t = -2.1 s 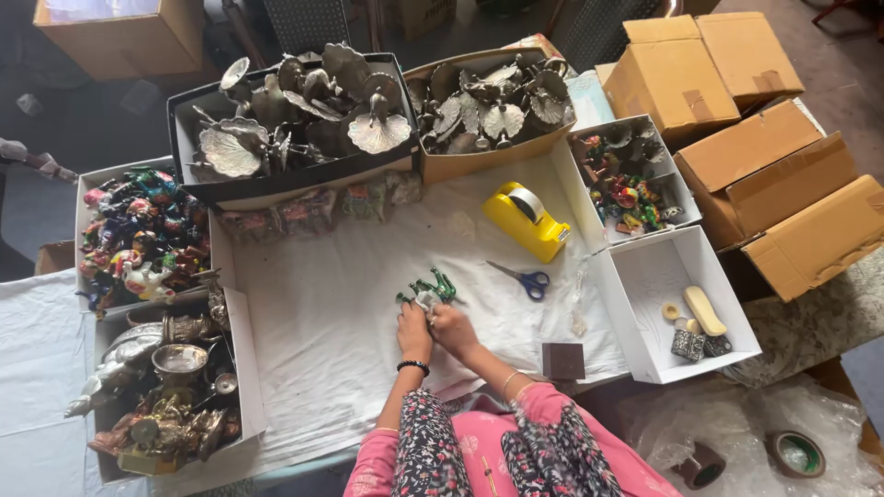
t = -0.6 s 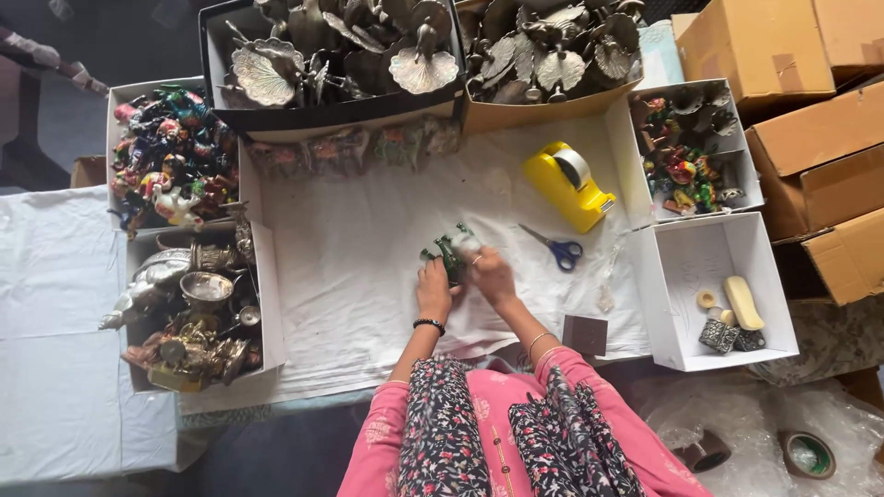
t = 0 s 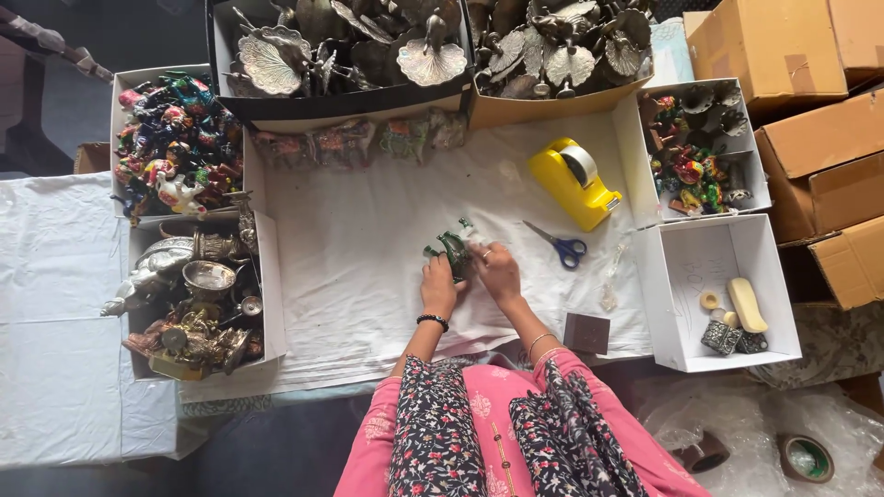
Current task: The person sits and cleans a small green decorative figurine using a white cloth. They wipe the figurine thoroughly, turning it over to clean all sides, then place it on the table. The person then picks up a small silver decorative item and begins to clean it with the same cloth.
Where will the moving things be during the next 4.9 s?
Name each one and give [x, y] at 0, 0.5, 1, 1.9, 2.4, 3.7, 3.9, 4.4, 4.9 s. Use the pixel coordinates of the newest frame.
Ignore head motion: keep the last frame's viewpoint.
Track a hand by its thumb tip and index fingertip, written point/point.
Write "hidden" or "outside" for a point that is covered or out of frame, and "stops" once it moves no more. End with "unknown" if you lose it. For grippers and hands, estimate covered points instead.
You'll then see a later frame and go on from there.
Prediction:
small green animal figurine: [453, 253] [459, 248] [457, 241] [466, 228] [460, 229] [467, 243] stops
small white wiping cloth: [472, 240] [459, 248] [456, 249] [457, 221] [460, 220] [475, 235] [486, 237] [483, 238] [481, 231]
left hand: [464, 284]/[446, 255] [459, 285]/[446, 256] [453, 275]/[446, 254] [455, 240]/[453, 252] [459, 241]/[457, 254] [472, 266]/[455, 243] [472, 269]/[455, 243] stops
right hand: [473, 256]/[470, 245] [460, 268]/[455, 258] [456, 270]/[454, 265] [465, 242]/[456, 228] [471, 243]/[458, 229] [480, 261]/[471, 245] [486, 252]/[480, 241] [482, 258]/[474, 246] [483, 252]/[478, 235]

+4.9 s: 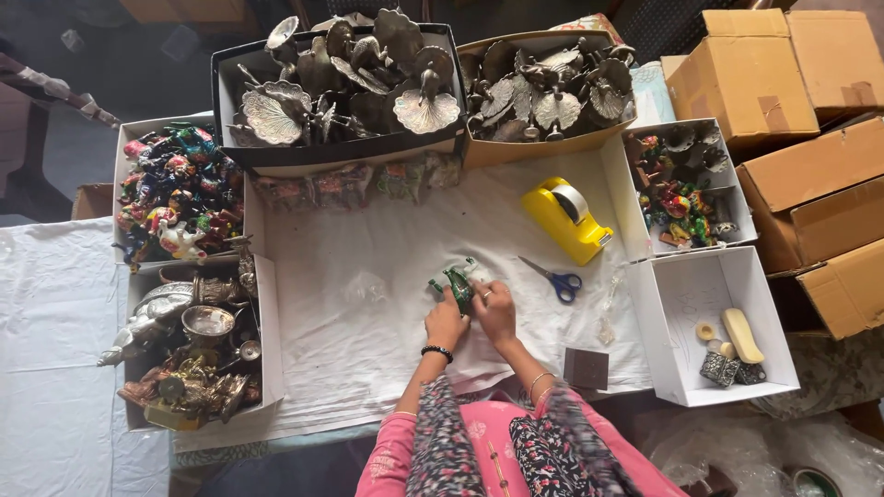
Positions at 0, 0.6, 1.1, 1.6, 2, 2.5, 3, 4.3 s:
small green animal figurine: [459, 287] [460, 286] [471, 286] [465, 277] [467, 283] [463, 285] [470, 281] [481, 277]
small white wiping cloth: [474, 275] [460, 290] [492, 271] [491, 282] [486, 291] [477, 274] [496, 263] [485, 278]
left hand: [466, 316]/[444, 286] [460, 315]/[441, 291] [467, 293]/[467, 306] [465, 293]/[461, 288] [465, 302]/[446, 284] [457, 300]/[445, 288] [463, 283]/[460, 272] [472, 288]/[472, 281]
right hand: [476, 295]/[471, 279] [466, 317]/[455, 301] [501, 281]/[493, 271] [472, 289]/[481, 279] [472, 296]/[476, 298] [477, 294]/[480, 284] [506, 272]/[511, 263] [493, 280]/[488, 280]

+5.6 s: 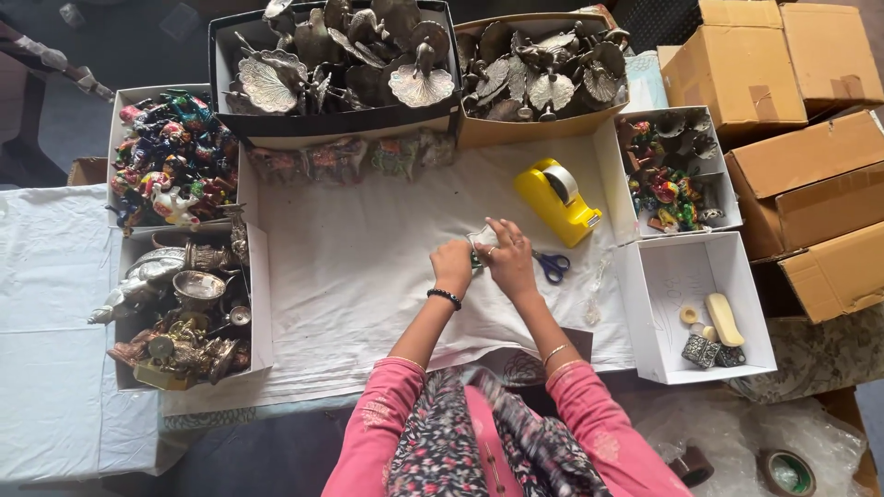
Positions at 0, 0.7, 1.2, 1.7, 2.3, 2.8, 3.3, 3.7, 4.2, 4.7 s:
small white wiping cloth: [482, 239] [495, 251] [478, 246] [473, 243] [478, 250] [481, 239] [472, 248] [470, 241] [486, 221] [477, 246]
left hand: [463, 253]/[464, 256] [475, 252]/[476, 255] [460, 262]/[465, 256] [464, 265]/[466, 257] [467, 268]/[469, 254] [463, 261]/[468, 255] [463, 264]/[465, 251] [464, 261]/[468, 246] [463, 263]/[466, 250] [459, 263]/[454, 239]
right hand: [479, 251]/[477, 244] [495, 240]/[495, 238] [480, 238]/[482, 249] [479, 239]/[485, 248] [476, 254]/[476, 245] [476, 232]/[485, 247] [473, 250]/[470, 239] [472, 242]/[480, 247] [483, 219]/[484, 229] [488, 246]/[486, 234]

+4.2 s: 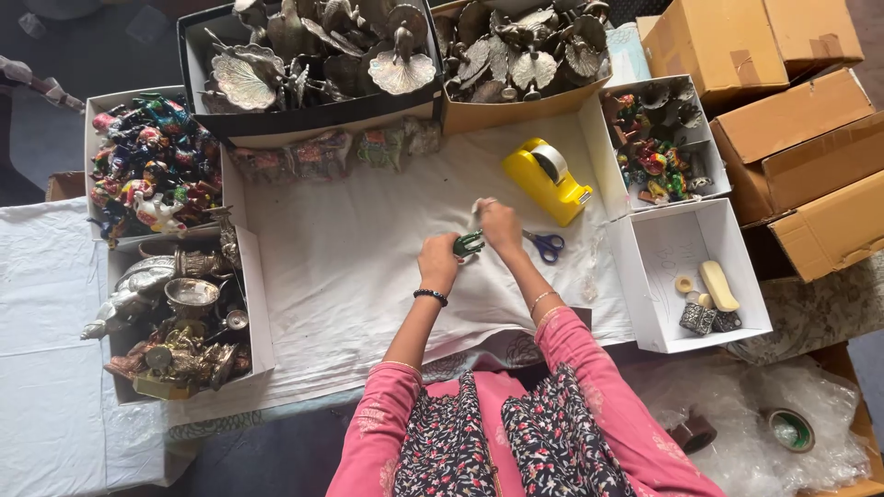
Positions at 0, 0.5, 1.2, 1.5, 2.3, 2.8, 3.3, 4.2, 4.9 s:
small green animal figurine: [467, 244] [455, 239] [469, 253] [464, 253] [464, 250] [451, 235] [454, 236] [439, 230] [433, 247]
small white wiping cloth: [478, 208] [470, 234] [478, 260] [508, 258] [472, 247] [499, 224] [464, 246] [454, 237] [455, 239]
left hand: [458, 253]/[460, 239] [453, 253]/[447, 229] [455, 257]/[461, 245] [450, 254]/[456, 244] [452, 254]/[458, 243] [448, 249]/[440, 227] [450, 248]/[445, 226] [445, 239]/[427, 236] [428, 242]/[432, 255]
right hand: [475, 207]/[476, 217] [481, 234]/[479, 222] [469, 257]/[471, 258] [523, 248]/[509, 244] [464, 243]/[471, 249] [513, 217]/[503, 223] [469, 249]/[468, 241] [456, 242]/[456, 231] [455, 240]/[456, 233]

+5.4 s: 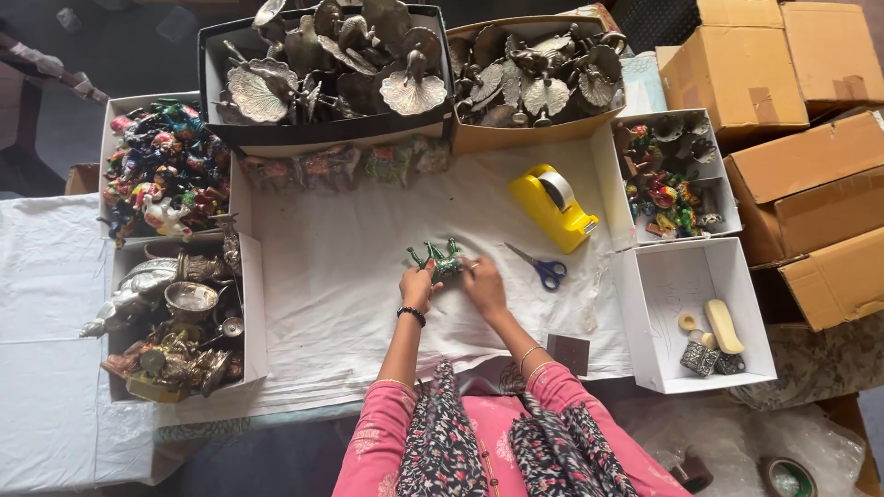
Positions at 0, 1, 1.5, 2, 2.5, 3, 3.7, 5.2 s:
small green animal figurine: [439, 262] [463, 264] [454, 277] [452, 265] [451, 267] [450, 267] [453, 264] [460, 259]
small white wiping cloth: [466, 262] [485, 275] [470, 247] [444, 269] [445, 272] [443, 271] [447, 272] [492, 249]
left hand: [430, 258]/[433, 268] [442, 278]/[460, 261] [442, 294]/[440, 266] [429, 290]/[429, 254] [431, 293]/[425, 254] [431, 289]/[427, 259] [428, 284]/[423, 254] [439, 271]/[451, 251]
right hand: [462, 272]/[456, 262] [483, 275]/[481, 264] [487, 250]/[483, 242] [448, 273]/[441, 264] [451, 286]/[439, 271] [455, 280]/[444, 265] [460, 276]/[446, 259] [508, 239]/[499, 240]

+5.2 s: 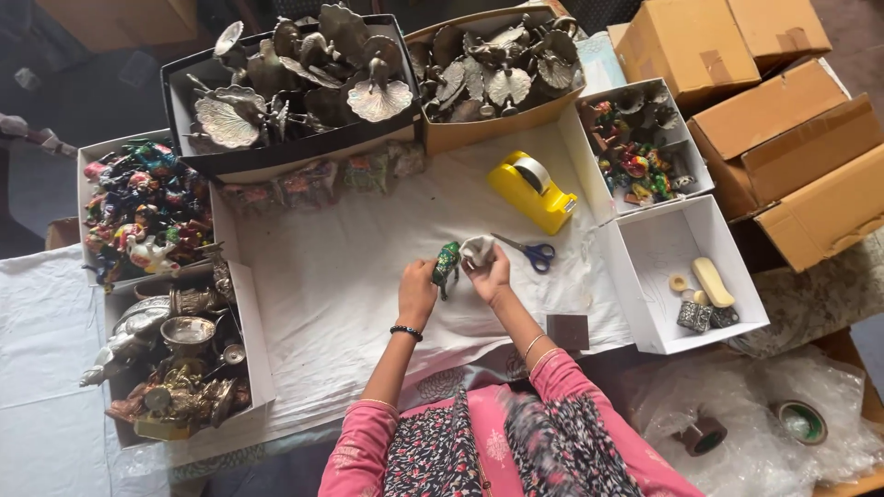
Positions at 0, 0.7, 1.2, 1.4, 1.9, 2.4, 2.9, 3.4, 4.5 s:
small green animal figurine: [446, 265] [431, 272] [430, 272] [428, 275] [437, 270] [437, 270] [446, 262] stops
small white wiping cloth: [477, 251] [448, 258] [450, 255] [447, 256] [454, 252] [455, 254] [474, 255] [589, 219] hidden
left hand: [427, 280]/[436, 259] [432, 278]/[426, 244] [430, 278]/[426, 253] [432, 278]/[427, 260] [430, 275]/[433, 267] [430, 276]/[430, 271] [431, 276]/[432, 263] [439, 272]/[436, 255] [439, 273]/[430, 256]
right hand: [490, 239]/[481, 242] [441, 281]/[433, 256] [454, 275]/[437, 257] [453, 274]/[434, 256] [448, 275]/[436, 255] [457, 273]/[443, 253] [480, 265]/[466, 251] [592, 229]/[592, 212] [635, 173]/[624, 167]

